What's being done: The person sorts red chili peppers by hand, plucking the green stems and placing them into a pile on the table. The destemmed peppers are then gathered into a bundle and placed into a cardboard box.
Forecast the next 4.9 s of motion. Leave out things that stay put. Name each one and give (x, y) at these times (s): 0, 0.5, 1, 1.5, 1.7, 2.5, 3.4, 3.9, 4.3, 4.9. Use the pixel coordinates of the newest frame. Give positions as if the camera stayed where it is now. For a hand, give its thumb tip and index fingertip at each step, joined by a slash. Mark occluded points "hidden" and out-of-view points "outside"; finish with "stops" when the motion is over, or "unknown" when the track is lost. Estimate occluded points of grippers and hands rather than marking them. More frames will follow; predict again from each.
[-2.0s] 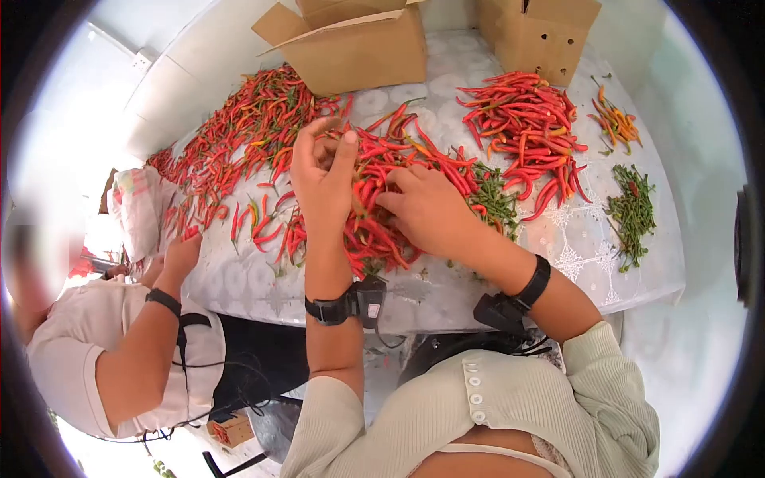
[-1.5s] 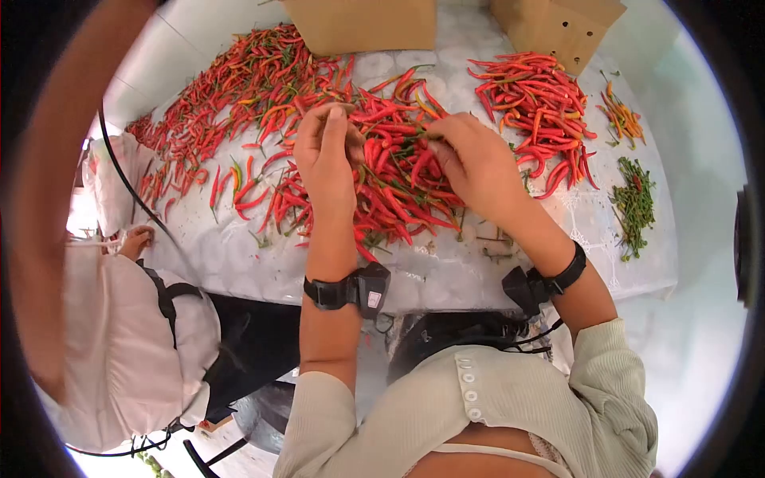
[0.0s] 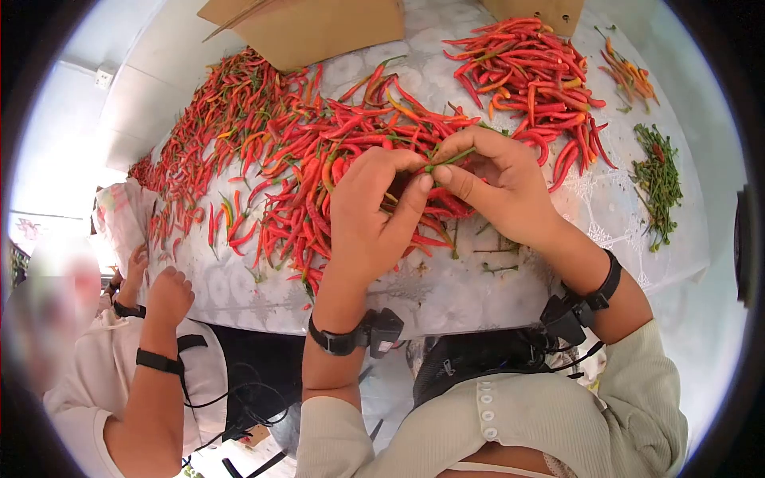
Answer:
red chili pepper: (421, 174) (428, 188) (434, 184) (428, 174) (345, 146) (355, 158) (390, 169) (392, 175) (398, 179) (392, 176)
red chili pepper: hidden hidden hidden hidden hidden hidden (422, 174) (426, 190) (430, 196) (427, 187)
left hand: (425, 179)/(415, 166) (425, 182)/(427, 175) (425, 183)/(429, 172) (416, 170)/(423, 159) (338, 146)/(354, 138) (366, 148)/(397, 144) (411, 176)/(412, 166) (418, 182)/(417, 176) (422, 189)/(422, 183) (427, 194)/(417, 174)
right hand: (442, 174)/(443, 163) (447, 163)/(438, 177) (453, 156)/(444, 172) (464, 137)/(455, 144) (474, 135)/(477, 123) (453, 151)/(448, 130) (441, 180)/(441, 161) (440, 183)/(437, 176) (446, 173)/(434, 180) (444, 172)/(445, 158)

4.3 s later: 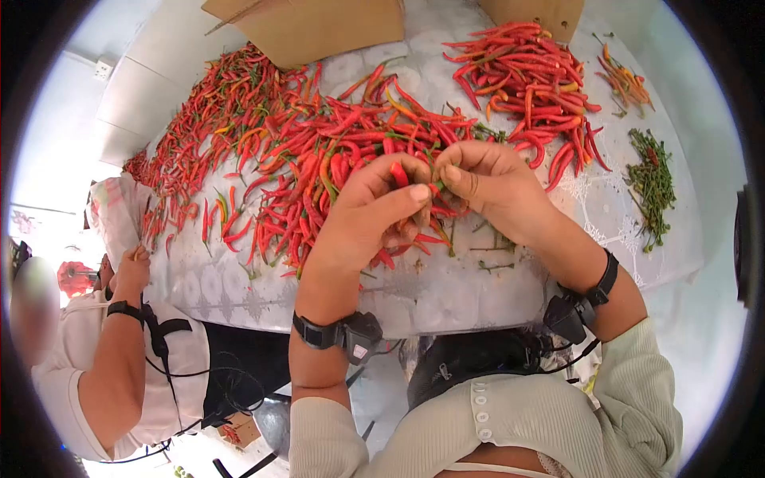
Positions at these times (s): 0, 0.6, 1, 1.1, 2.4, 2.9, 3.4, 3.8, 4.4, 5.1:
red chili pepper: (399, 174) (394, 171) (408, 179) (410, 179) (467, 84) (565, 37) hidden hidden hidden hidden
red chili pepper: (430, 191) (428, 182) (408, 204) (406, 203) (491, 93) (568, 46) hidden hidden hidden hidden
long red chili pepper: hidden hidden hidden hidden hidden hidden hidden hidden (397, 149) (390, 125)
left hand: (423, 184)/(423, 179) (428, 189)/(418, 169) (438, 205)/(427, 178) (439, 203)/(426, 170) (492, 110)/(492, 71) (564, 40)/(566, 30) (459, 52)/(448, 39) (317, 168)/(314, 159) (397, 159)/(378, 150) (351, 125)/(353, 104)
right hand: (447, 169)/(435, 176) (445, 168)/(446, 155) (434, 192)/(442, 166) (432, 190)/(441, 162) (445, 190)/(445, 170) (461, 192)/(455, 173) (471, 158)/(461, 139) (447, 176)/(455, 157) (448, 183)/(454, 162) (449, 158)/(442, 136)

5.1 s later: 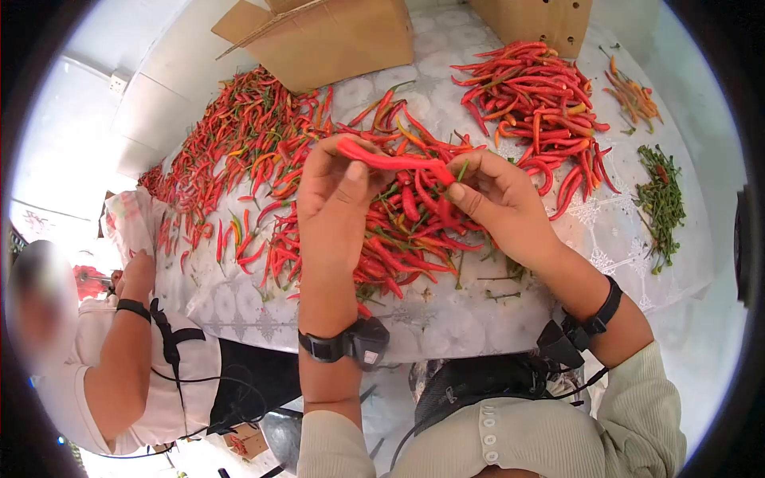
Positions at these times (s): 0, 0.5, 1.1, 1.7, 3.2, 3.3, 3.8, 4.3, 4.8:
long red chili pepper: (394, 161) (362, 142) (412, 163) (329, 162) (417, 200) (419, 199) (421, 197) (399, 181) (428, 193)
red chili pepper: hidden hidden hidden (448, 239) (444, 197) (445, 197) (447, 198) (426, 185) (452, 200)
left hand: (355, 165)/(358, 142) (362, 156)/(360, 141) (423, 179)/(413, 171) (349, 151)/(356, 144) (444, 207)/(438, 186) (446, 207)/(439, 187) (447, 205)/(443, 189) (424, 191)/(419, 173) (439, 193)/(427, 184)
right hand: (453, 193)/(447, 170) (455, 191)/(449, 155) (451, 189)/(441, 177) (467, 244)/(473, 228) (463, 199)/(465, 188) (464, 198)/(467, 188) (464, 186)/(462, 188) (479, 197)/(480, 205) (460, 209)/(458, 184)

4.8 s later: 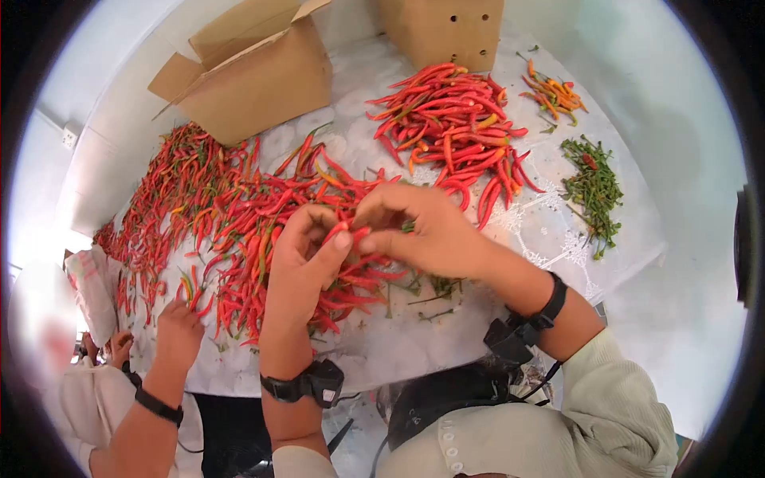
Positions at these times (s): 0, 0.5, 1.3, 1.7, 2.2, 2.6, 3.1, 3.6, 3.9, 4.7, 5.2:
long red chili pepper: (336, 234) (279, 249) (296, 220) (295, 221) (253, 224) (251, 221) hidden hidden hidden hidden hidden
red chili pepper: (359, 237) (438, 164) hidden hidden hidden hidden hidden hidden hidden hidden hidden
red chili pepper: hidden hidden (345, 234) (323, 223) (269, 221) (266, 215) hidden hidden hidden hidden hidden
curved red chili pepper: hidden hidden hidden hidden (338, 225) (344, 226) (323, 239) hidden hidden hidden hidden
bunch of destemmed red chilies: hidden hidden hidden hidden hidden hidden (316, 241) (264, 226) (239, 226) (244, 227) (314, 236)
slender red chili pepper: hidden hidden hidden hidden hidden hidden hidden hidden hidden (354, 238) (362, 264)
left hand: (345, 233)/(335, 225) (261, 208)/(278, 212) (313, 211)/(323, 203) (306, 218)/(325, 212) (283, 216)/(277, 213) (276, 207)/(275, 211) (342, 237)/(343, 240) (281, 228)/(292, 220) (256, 217)/(266, 207) (265, 211)/(274, 210) (351, 230)/(342, 217)
right hand: (366, 244)/(363, 221) (428, 157)/(428, 150) (358, 241)/(358, 216) (362, 238)/(363, 213) (365, 234)/(368, 221) (377, 199)/(372, 203) (355, 232)/(354, 222) (373, 237)/(372, 215) (373, 234)/(370, 220) (375, 213)/(365, 200) (369, 229)/(366, 208)

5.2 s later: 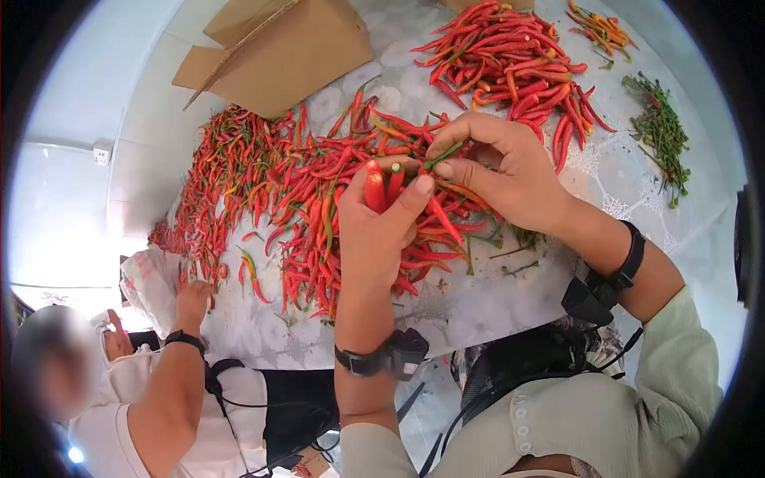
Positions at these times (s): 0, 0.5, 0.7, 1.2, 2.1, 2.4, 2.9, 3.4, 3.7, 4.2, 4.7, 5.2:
bunch of destemmed red chilies: (381, 189) (380, 193) (398, 191) (389, 183) (393, 182) (395, 184) (395, 184) (399, 185) (406, 187) (357, 179) (337, 180) (341, 176)
slender red chili pepper: (440, 215) (431, 230) (438, 237) hidden hidden hidden hidden hidden hidden hidden hidden hidden
curved red chili pepper: hidden hidden hidden hidden hidden hidden (426, 207) (428, 213) (430, 213) (369, 174) hidden hidden
left hand: (424, 177)/(410, 165) (426, 183)/(413, 167) (437, 193)/(424, 178) (418, 177)/(417, 167) (415, 175)/(420, 169) (414, 175)/(419, 172) (414, 180)/(425, 171) (413, 178)/(427, 169) (419, 184)/(428, 173) (361, 175)/(385, 166) (354, 169)/(359, 170) (363, 166)/(362, 170)
right hand: (445, 173)/(438, 151) (443, 180)/(441, 161) (441, 180)/(438, 159) (446, 171)/(447, 157) (444, 176)/(432, 157) (440, 169)/(433, 157) (446, 161)/(437, 161) (437, 170)/(443, 171) (439, 162)/(442, 169) (459, 188)/(456, 182) (448, 163)/(467, 151) (445, 177)/(444, 156)

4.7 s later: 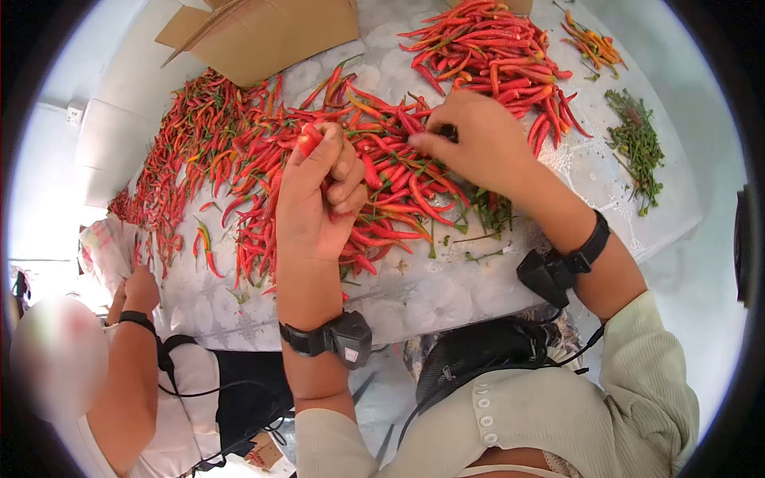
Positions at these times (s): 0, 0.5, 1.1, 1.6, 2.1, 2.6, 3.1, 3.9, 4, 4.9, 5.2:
bunch of destemmed red chilies: (308, 142) (313, 139) (324, 139) (374, 159) (376, 159) (349, 145) (317, 135) (334, 138) (334, 146) (370, 165) (340, 152)
red chili pepper: hidden hidden (389, 160) (419, 151) (419, 177) (429, 119) hidden hidden hidden hidden hidden
long red chili pepper: hidden hidden hidden hidden hidden hidden hidden (374, 122) (372, 135) (385, 156) (355, 140)
left hand: (327, 132)/(332, 134) (337, 131)/(335, 135) (346, 133)/(357, 140) (410, 172)/(399, 151) (406, 170)/(399, 152) (377, 147)/(372, 140) (336, 132)/(341, 135) (361, 134)/(356, 127) (363, 135)/(362, 126) (404, 167)/(407, 155) (367, 148)/(375, 144)
right hand: (422, 141)/(443, 132) (417, 155)/(419, 134) (425, 142)/(407, 128) (430, 153)/(409, 112) (426, 140)/(412, 123) (460, 89)/(448, 69) (442, 100)/(450, 89) (412, 123)/(395, 131) (414, 123)/(400, 134) (409, 163)/(403, 151) (409, 154)/(405, 134)

